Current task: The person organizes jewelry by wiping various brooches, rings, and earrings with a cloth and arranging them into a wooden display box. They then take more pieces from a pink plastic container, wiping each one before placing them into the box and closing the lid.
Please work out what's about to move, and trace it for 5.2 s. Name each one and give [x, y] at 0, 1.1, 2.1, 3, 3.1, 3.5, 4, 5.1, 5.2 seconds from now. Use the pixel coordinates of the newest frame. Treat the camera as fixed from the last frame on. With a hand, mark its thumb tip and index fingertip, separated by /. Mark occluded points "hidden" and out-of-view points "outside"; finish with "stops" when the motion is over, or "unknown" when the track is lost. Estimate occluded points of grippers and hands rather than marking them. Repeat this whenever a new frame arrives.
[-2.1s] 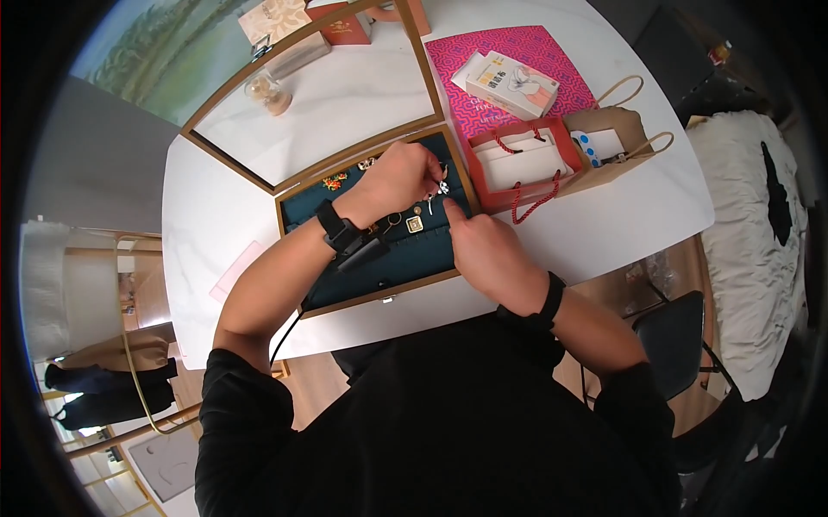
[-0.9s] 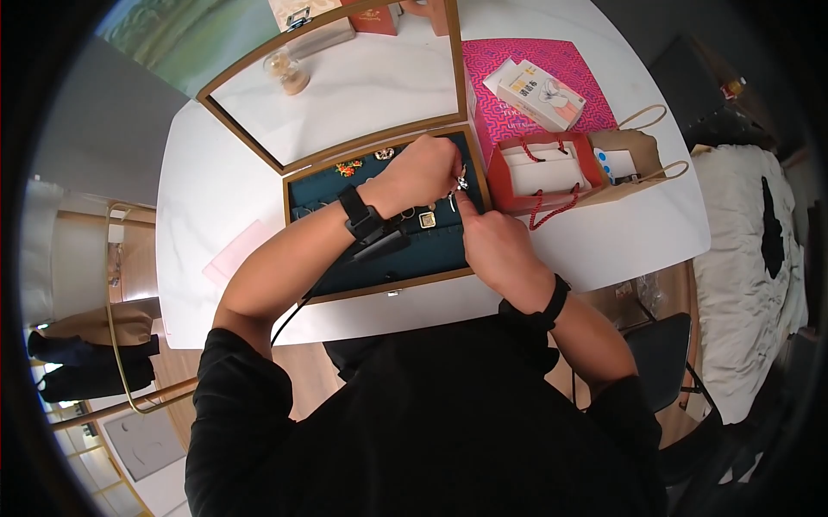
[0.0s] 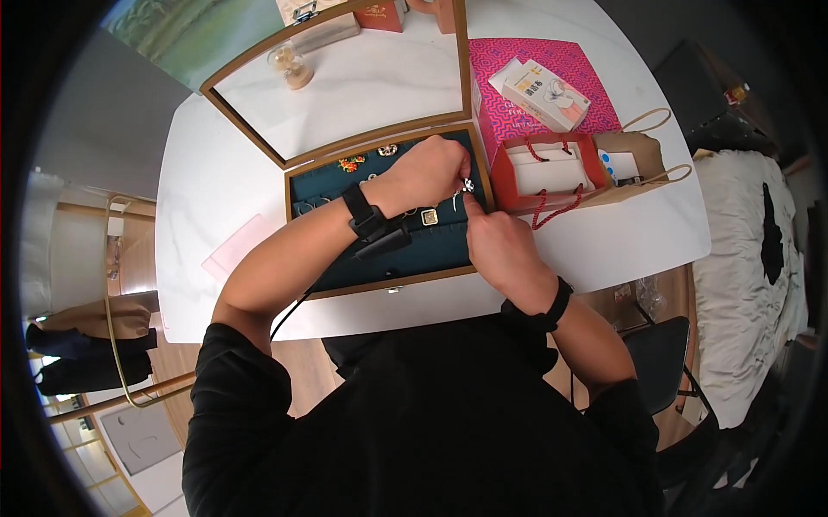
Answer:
small white wiping cloth: hidden hidden hidden [419, 298] [403, 300] [370, 297] [480, 272] [481, 278] [484, 278]
left hand: [452, 185]/[460, 175] [459, 187]/[471, 183] [455, 190]/[464, 182] [235, 295]/[231, 289] [239, 292]/[234, 284] [237, 290]/[234, 279] [311, 307]/[301, 291] [331, 302]/[327, 294] [332, 303]/[328, 294]
right hand: [476, 228]/[473, 196] [478, 239]/[470, 223] [478, 237]/[471, 222] [399, 288]/[387, 283] [383, 289]/[371, 285] [353, 287]/[341, 284] [454, 263]/[452, 253] [457, 281]/[465, 268] [458, 281]/[465, 268]

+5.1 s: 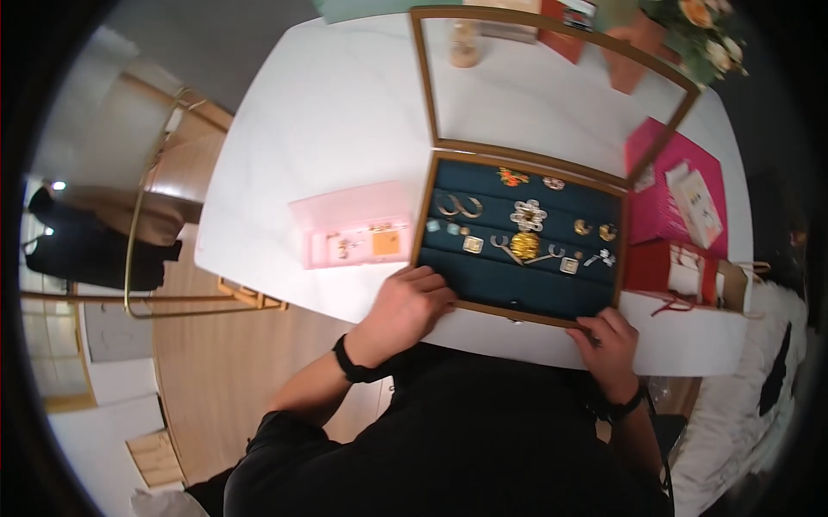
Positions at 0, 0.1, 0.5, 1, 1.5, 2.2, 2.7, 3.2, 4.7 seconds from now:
small gold drop earring: [358, 242] [358, 242] [365, 238] [373, 234] [381, 230] [503, 290] [503, 294] [505, 292] [528, 282]
small white wiping cloth: [593, 339] [595, 339] [598, 340] [594, 339] [597, 340] [539, 301] [538, 302] [538, 301] [563, 297]
left hand: [447, 311]/[448, 302] [447, 311]/[449, 302] [356, 244]/[358, 234] [363, 237]/[366, 231] [372, 239]/[380, 232] [491, 291]/[500, 278] [490, 304]/[498, 285] [495, 302]/[503, 288] [519, 285]/[524, 277]
right hand: [569, 332]/[583, 324] [570, 332]/[583, 324] [570, 332]/[583, 321] [570, 332]/[583, 323] [571, 334]/[584, 322] [507, 300]/[507, 289] [507, 302]/[505, 299] [508, 302]/[506, 303] [528, 290]/[523, 278]

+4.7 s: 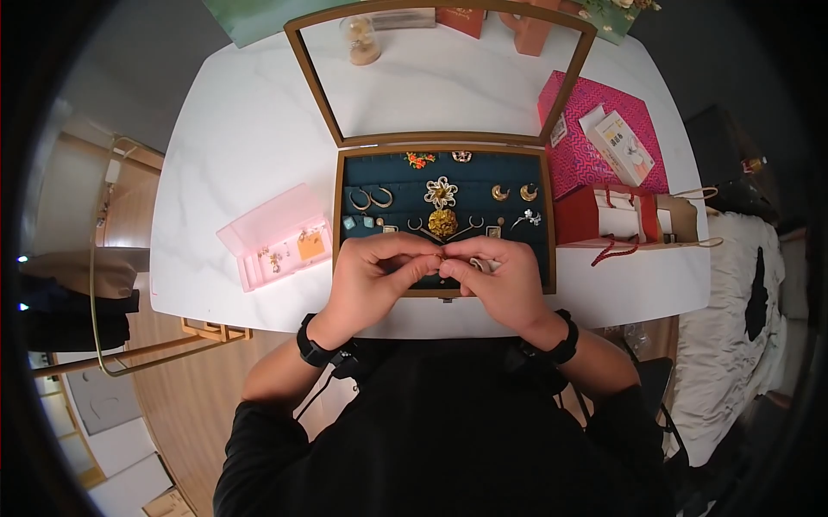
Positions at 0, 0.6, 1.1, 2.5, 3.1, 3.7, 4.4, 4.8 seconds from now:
small gold drop earring: [441, 257] [461, 244] [470, 244] [482, 192] stops
small white wiping cloth: [483, 265] [503, 258] [510, 258] [543, 269] [540, 272] stops
left hand: [431, 262]/[436, 253] [453, 238]/[457, 236] [463, 236]/[467, 232] [472, 185]/[479, 184] [474, 178]/[478, 182] [474, 182]/[481, 179] [477, 192]/[477, 183] [396, 169]/[397, 159]
right hand: [443, 265]/[437, 255] [471, 249]/[471, 237] [473, 251]/[472, 244] [522, 261]/[527, 252] [520, 264]/[524, 255] [519, 264]/[523, 255] [517, 264]/[521, 257] [513, 269]/[519, 262]

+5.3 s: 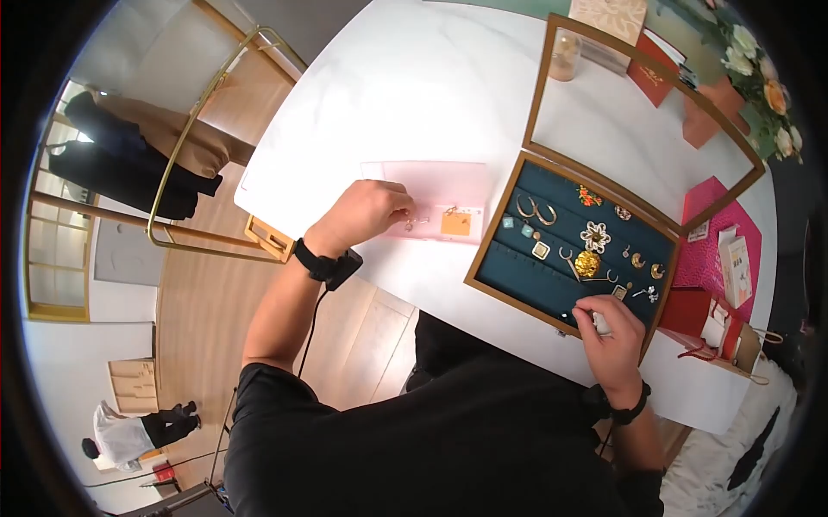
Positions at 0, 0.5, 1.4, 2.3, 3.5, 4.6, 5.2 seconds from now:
small round stud earring: hidden hidden [501, 227] [567, 245] [566, 241] [575, 215] [572, 218]
small white wiping cloth: [600, 323] [549, 298] [636, 340] stops
left hand: [402, 215]/[408, 209] [395, 227]/[402, 217] [492, 227]/[495, 223] [556, 237]/[566, 236] [554, 237]/[562, 236] [565, 211]/[571, 208] [567, 212]/[569, 209]
right hand: [579, 311]/[584, 304] [526, 290]/[529, 282] [622, 328]/[628, 322] stops

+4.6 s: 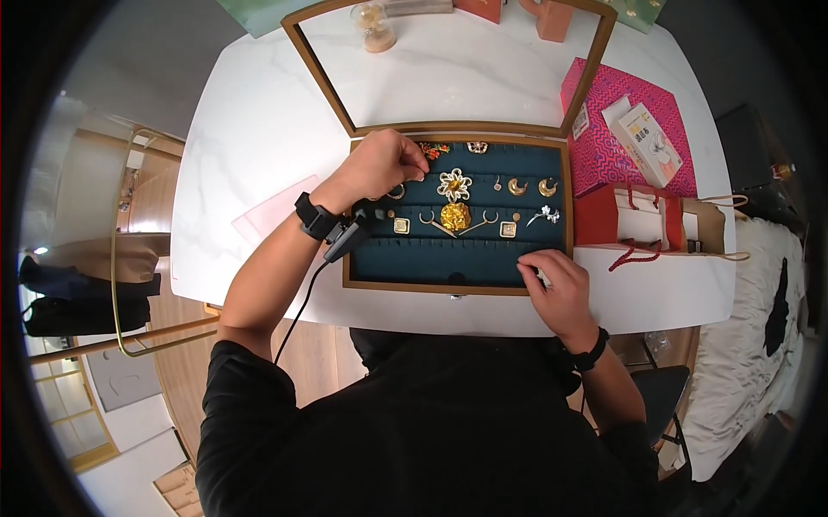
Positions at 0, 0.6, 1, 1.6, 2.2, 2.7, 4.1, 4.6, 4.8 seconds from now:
small gold drop earring: hidden hidden hidden hidden [284, 248] hidden [299, 224] [445, 227] [488, 225]
small white wiping cloth: [543, 278] [543, 277] [543, 277] [542, 277] [545, 286] [532, 291] [532, 295] [513, 261] [524, 249]
left hand: [415, 176]/[420, 169] [416, 176]/[419, 171] [414, 177]/[416, 172] [289, 172]/[289, 164] [275, 254]/[276, 243] [282, 252]/[283, 244] [296, 229]/[292, 228] [427, 232]/[426, 227] [477, 233]/[479, 226]

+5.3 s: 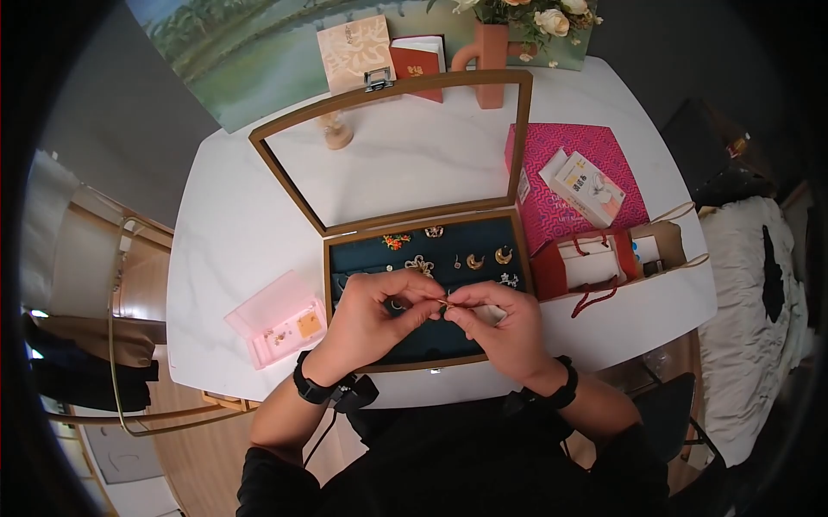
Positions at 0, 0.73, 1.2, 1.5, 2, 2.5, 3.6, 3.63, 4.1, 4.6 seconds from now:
small gold drop earring: [445, 304] [446, 302] [449, 299] [453, 287] [452, 262] [445, 265] stops
left hand: [435, 305]/[437, 298] [435, 304]/[440, 295] [437, 301]/[442, 295] [442, 292]/[446, 286] [440, 260]/[439, 258] [437, 258]/[431, 256] [442, 254]/[436, 254] [441, 255]/[435, 254] stops
right hand: [450, 314]/[448, 301] [454, 311]/[448, 301] [456, 305]/[451, 297] [456, 293]/[454, 289] [454, 264]/[457, 268] [467, 273]/[467, 274] [475, 283]/[466, 280] [475, 283]/[466, 278] stops

